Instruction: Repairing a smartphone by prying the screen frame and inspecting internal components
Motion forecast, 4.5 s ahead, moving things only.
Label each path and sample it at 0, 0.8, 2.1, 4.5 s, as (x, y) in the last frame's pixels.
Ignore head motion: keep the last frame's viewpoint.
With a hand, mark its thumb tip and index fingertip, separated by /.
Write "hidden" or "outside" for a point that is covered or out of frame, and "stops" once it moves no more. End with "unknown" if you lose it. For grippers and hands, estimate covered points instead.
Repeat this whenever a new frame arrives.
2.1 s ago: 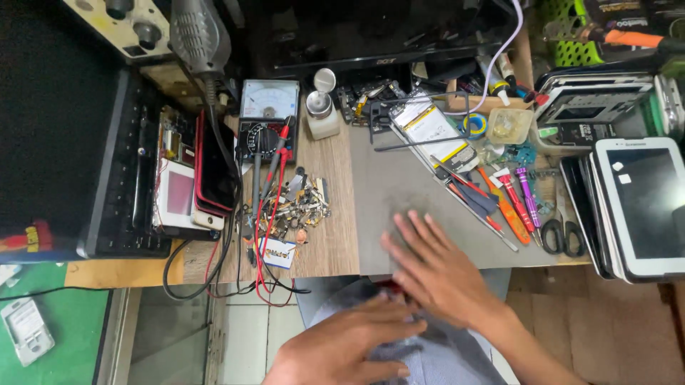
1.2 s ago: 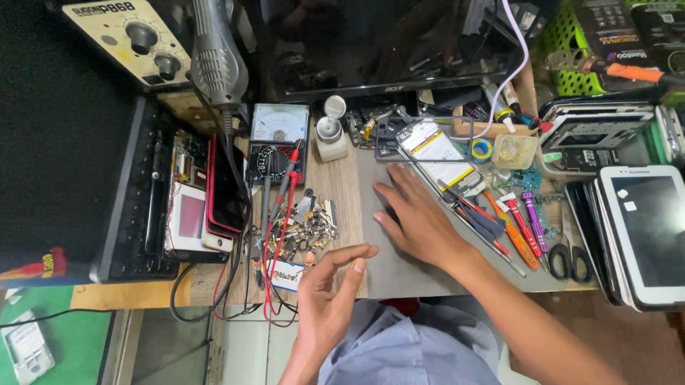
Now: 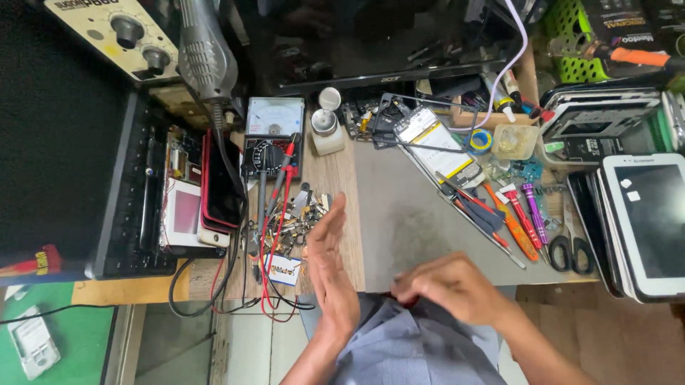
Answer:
left hand: (322, 257)/(337, 211) (394, 331)/(384, 264) (339, 223)/(302, 200) (222, 355)/(230, 317)
right hand: (418, 281)/(406, 303) (416, 223)/(372, 191) (375, 275)/(377, 239) (460, 150)/(465, 146)

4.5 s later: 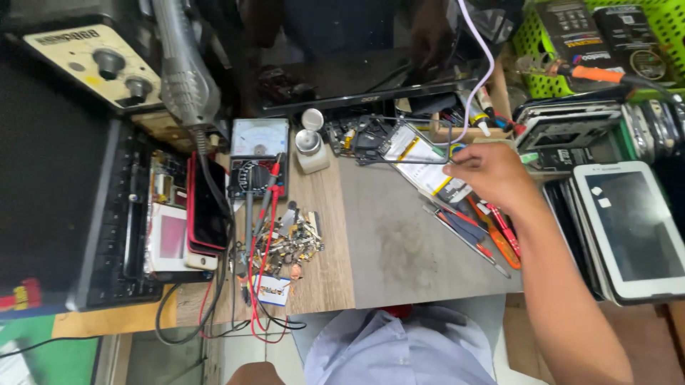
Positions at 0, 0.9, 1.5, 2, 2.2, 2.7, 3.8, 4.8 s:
white phone back cover with black patch: hidden (466, 180) (400, 200) (415, 228) (410, 226) (408, 229) (411, 231) (410, 224)
thin black phone frame: (405, 141) (394, 167) stops
left hand: outside/(223, 352) (415, 228)/(408, 209) (394, 256)/(395, 236) (364, 253)/(373, 268) (367, 256)/(375, 257) (367, 258)/(375, 258) (367, 262)/(373, 263) (366, 261)/(374, 251)
right hand: (445, 171)/(449, 167) (505, 192)/(503, 183) (435, 219)/(433, 220) (428, 265)/(435, 258) (414, 269)/(421, 255) (411, 268)/(416, 257) (410, 269)/(418, 259) (411, 266)/(418, 251)

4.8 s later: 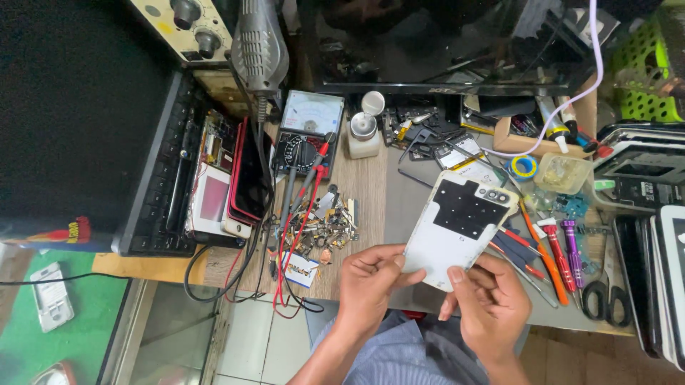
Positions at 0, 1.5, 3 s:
white phone back cover with black patch: (458, 230) (465, 236) (444, 288)
left hand: (402, 259)/(412, 250) (405, 267)/(415, 252) (400, 291)/(409, 282)
right hand: (452, 274)/(462, 260) (458, 276)/(468, 265) (520, 265)/(522, 252)

